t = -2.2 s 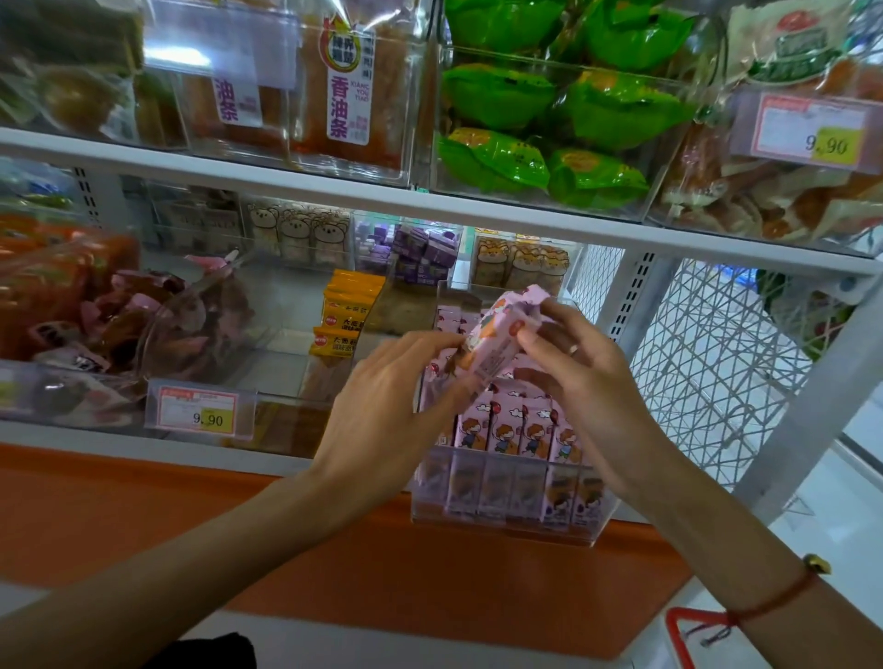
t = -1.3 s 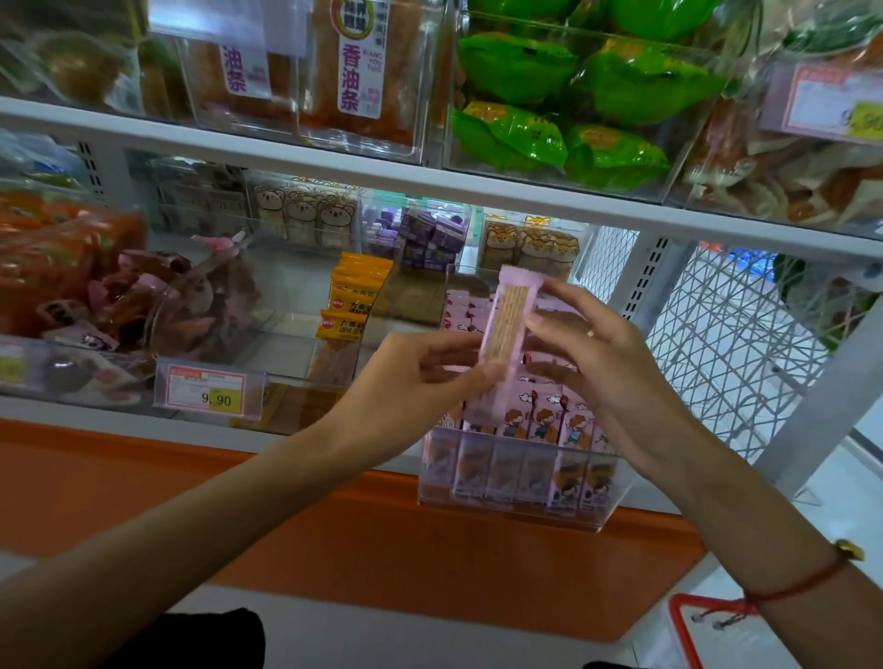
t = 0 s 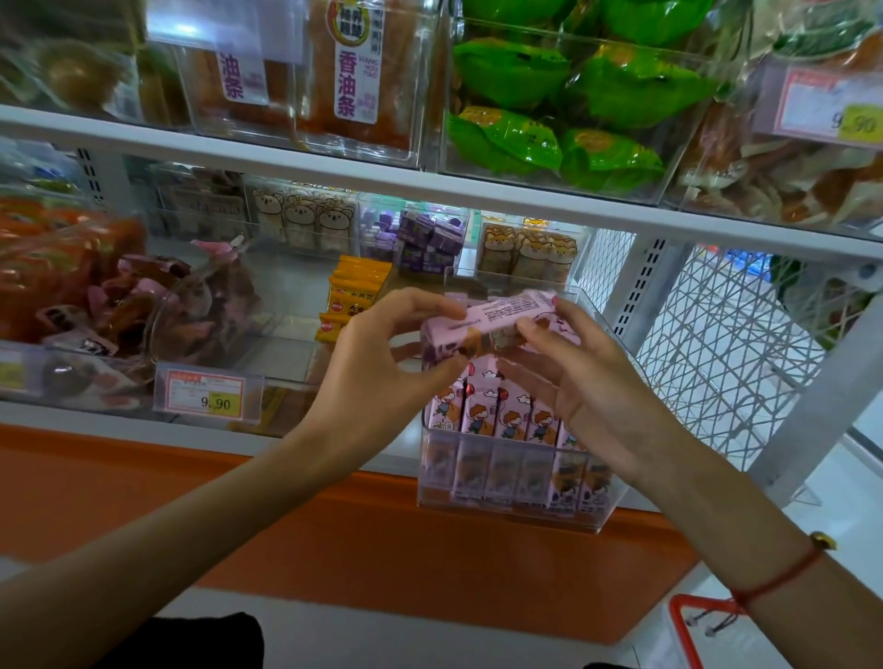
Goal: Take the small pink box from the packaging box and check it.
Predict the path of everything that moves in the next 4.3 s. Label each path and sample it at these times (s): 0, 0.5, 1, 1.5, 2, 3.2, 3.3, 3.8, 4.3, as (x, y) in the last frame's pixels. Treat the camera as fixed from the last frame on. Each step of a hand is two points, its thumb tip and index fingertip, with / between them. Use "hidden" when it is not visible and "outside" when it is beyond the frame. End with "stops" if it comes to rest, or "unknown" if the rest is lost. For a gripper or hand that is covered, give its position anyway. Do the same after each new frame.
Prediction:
small pink snack box: (494, 324) (449, 264) (403, 260) (373, 262) (397, 266) hidden hidden hidden hidden
left hand: (466, 362)/(464, 313) (457, 317)/(454, 279) (385, 255)/(377, 224) (361, 263)/(344, 223) (386, 269)/(376, 233) (463, 320)/(477, 303) (466, 343)/(474, 323) (467, 278)/(466, 276) (445, 266)/(448, 251)
right hand: (522, 327)/(516, 296) (482, 350)/(508, 271) (479, 328)/(483, 282) (451, 347)/(445, 329) (464, 358)/(449, 353) (468, 368)/(448, 353) (467, 380)/(452, 349) (465, 384)/(451, 362) (489, 327)/(478, 280)

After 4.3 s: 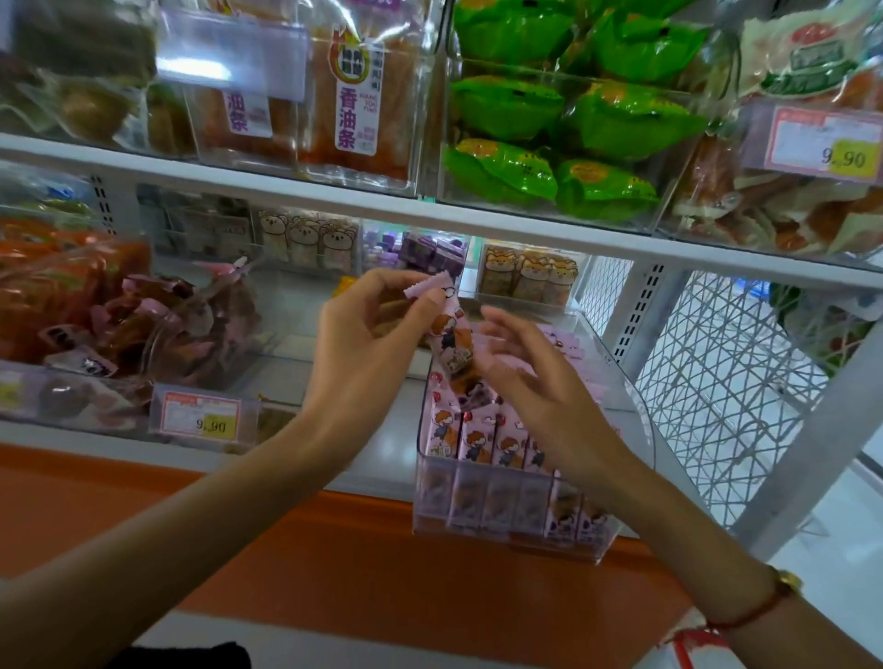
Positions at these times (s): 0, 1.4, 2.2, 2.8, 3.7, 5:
small pink snack box: (450, 331) (496, 363) (473, 362) (496, 347) (450, 316) (470, 299)
left hand: (440, 293)/(443, 279) (487, 376)/(507, 348) (462, 383)/(482, 335) (457, 382)/(463, 361) (455, 348)/(451, 299) (480, 306)/(470, 260)
right hand: (484, 355)/(474, 306) (504, 347)/(504, 326) (474, 386)/(490, 332) (524, 361)/(522, 304) (499, 352)/(511, 300) (443, 423)/(439, 389)

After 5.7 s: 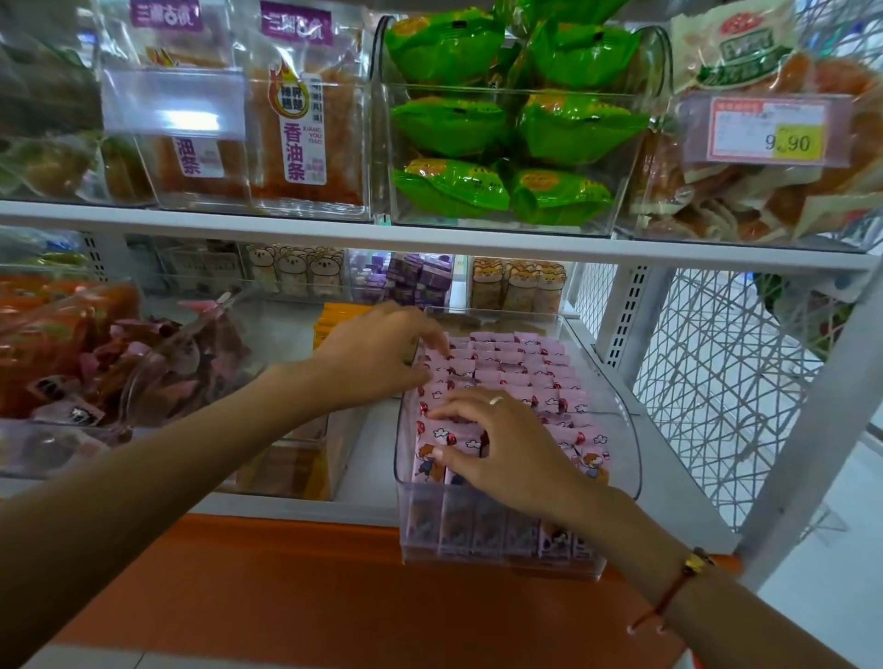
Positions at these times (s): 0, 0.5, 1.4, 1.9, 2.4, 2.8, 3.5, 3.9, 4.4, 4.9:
small pink snack box: hidden (435, 394) (450, 379) (442, 370) (444, 379) (457, 398) (433, 377) (452, 366) (437, 367) (357, 333)
left hand: (435, 366)/(451, 339) (452, 386)/(454, 361) (407, 364)/(411, 329) (435, 392)/(435, 345) (454, 411)/(447, 351) (444, 400)/(463, 386) (441, 402)/(434, 341) (431, 391)/(435, 351) (446, 398)/(438, 337) (368, 339)/(340, 280)
right hand: (428, 441)/(425, 403) (451, 442)/(456, 389) (438, 383)/(439, 359) (465, 369)/(447, 362) (445, 369)/(461, 338) (465, 364)/(466, 345) (438, 373)/(455, 342) (463, 385)/(466, 350) (442, 386)/(450, 320) (438, 411)/(426, 388)

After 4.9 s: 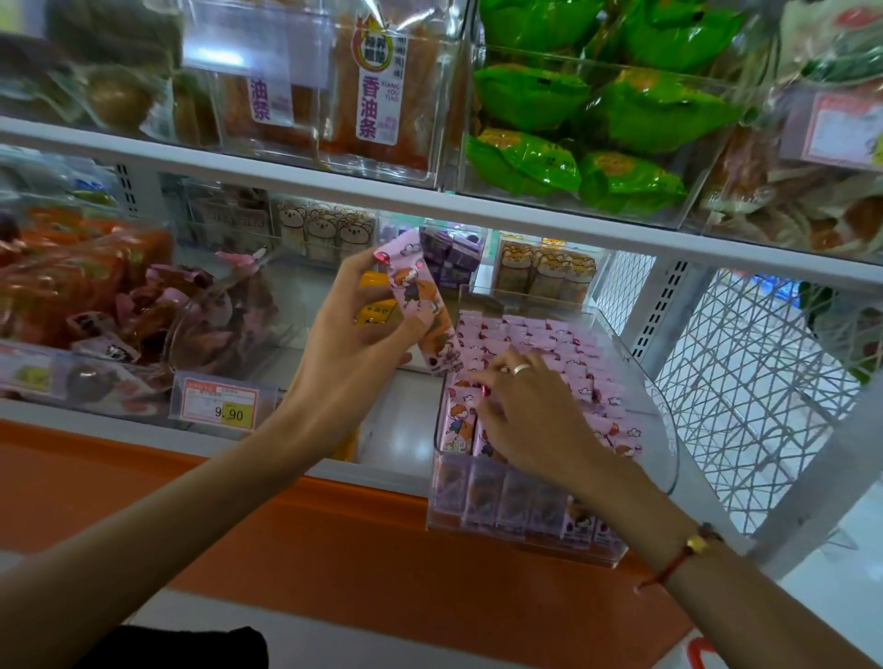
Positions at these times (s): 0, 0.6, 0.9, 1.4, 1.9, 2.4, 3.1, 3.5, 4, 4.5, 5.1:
small pink snack box: (418, 299) (435, 305) (474, 340) hidden hidden hidden hidden hidden hidden hidden hidden
small pink snack box: hidden hidden hidden hidden (463, 400) (488, 353) (499, 354) (502, 356) (494, 383) (498, 353) (478, 340)
left hand: (429, 307)/(407, 245) (450, 319)/(427, 267) (492, 354)/(481, 306) (493, 390)/(500, 362) (491, 380)/(490, 353) (492, 331)/(490, 292) (501, 381)/(490, 338) (499, 386)/(497, 331) (493, 355)/(492, 392) (497, 390)/(486, 331) (492, 368)/(481, 309)
right hand: (476, 388)/(463, 365) (465, 419)/(463, 396) (466, 432)/(463, 403) (482, 424)/(483, 375) (498, 422)/(495, 384) (481, 364)/(479, 316) (509, 356)/(490, 334) (502, 359)/(517, 326) (516, 353)/(503, 373) (525, 369)/(515, 320) (539, 311)/(514, 318)

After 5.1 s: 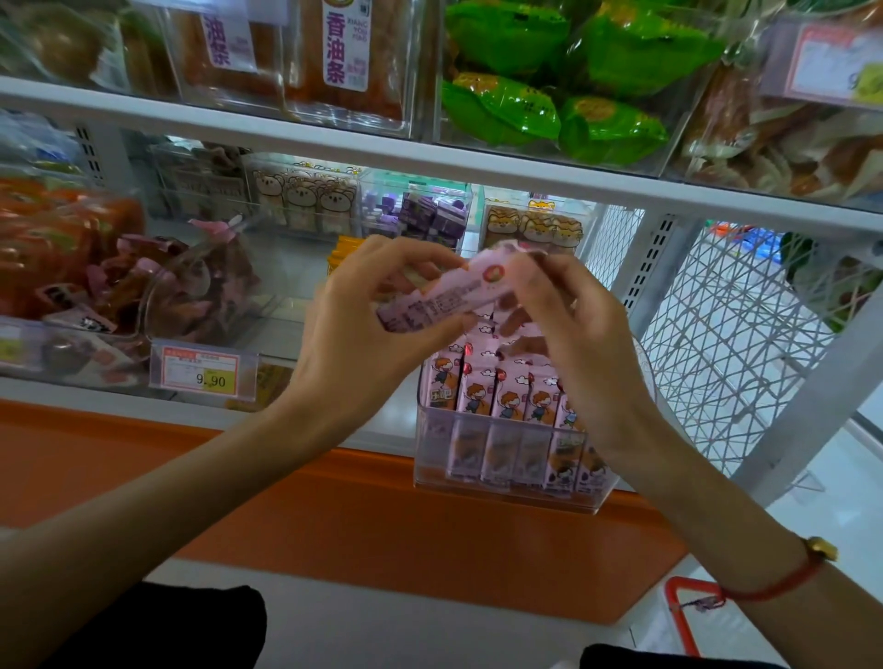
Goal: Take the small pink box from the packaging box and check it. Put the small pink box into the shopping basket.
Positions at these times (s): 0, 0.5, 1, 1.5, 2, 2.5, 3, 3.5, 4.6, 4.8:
small pink snack box: (455, 291) (498, 303) (469, 348) (440, 410) hidden hidden hidden hidden hidden hidden
small pink snack box: hidden hidden hidden hidden hidden (478, 287) (487, 267) (462, 341) outside outside
left hand: (471, 320)/(458, 260) (483, 339)/(476, 299) (441, 367)/(412, 298) (438, 382)/(433, 324) (442, 329)/(440, 294) (443, 330)/(437, 295) (438, 305)/(422, 245) (483, 369)/(480, 297) (741, 633)/(702, 620) outside
right hand: (514, 255)/(492, 268) (548, 284)/(538, 259) (478, 318)/(485, 295) (434, 373)/(439, 363) (496, 274)/(488, 268) (475, 279)/(477, 280) (516, 240)/(519, 236) (527, 321)/(504, 308) outside outside

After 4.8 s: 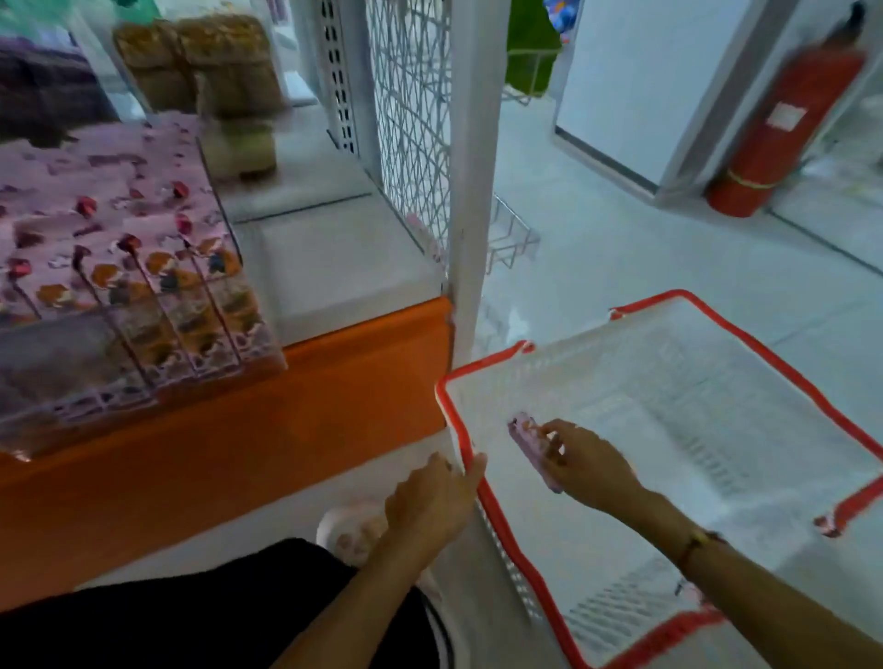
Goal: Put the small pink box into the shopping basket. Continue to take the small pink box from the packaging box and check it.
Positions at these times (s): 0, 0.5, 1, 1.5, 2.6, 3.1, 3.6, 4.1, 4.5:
small pink snack box: (535, 450) (519, 506) hidden hidden hidden hidden hidden hidden hidden
small pink snack box: hidden hidden hidden hidden (42, 123) outside outside outside outside
left hand: (486, 451)/(455, 472) (484, 453)/(458, 484) (185, 467)/(231, 420) outside outside outside outside outside outside
right hand: (535, 445)/(540, 435) (518, 490)/(523, 472) (335, 354)/(295, 349) outside (18, 106)/(35, 107) outside outside outside outside

